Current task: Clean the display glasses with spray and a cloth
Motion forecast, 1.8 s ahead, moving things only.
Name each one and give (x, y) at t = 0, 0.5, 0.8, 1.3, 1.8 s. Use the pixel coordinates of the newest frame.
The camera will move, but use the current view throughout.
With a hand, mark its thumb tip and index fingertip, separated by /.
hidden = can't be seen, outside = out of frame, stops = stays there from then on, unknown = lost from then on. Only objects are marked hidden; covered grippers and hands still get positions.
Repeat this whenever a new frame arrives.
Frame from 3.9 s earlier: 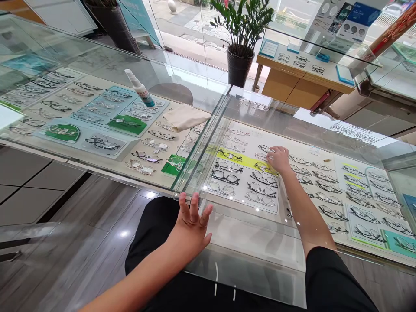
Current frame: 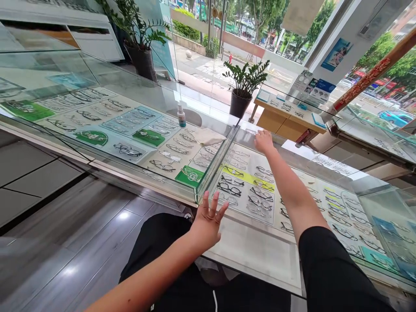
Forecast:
thin-framed eyeglasses: (254, 133) (254, 153) (257, 252) (267, 181) (272, 163)
right hand: (255, 140)/(255, 136) (261, 169)/(255, 155) (272, 272)/(256, 251) (257, 185)/(266, 174) (264, 164)/(270, 161)

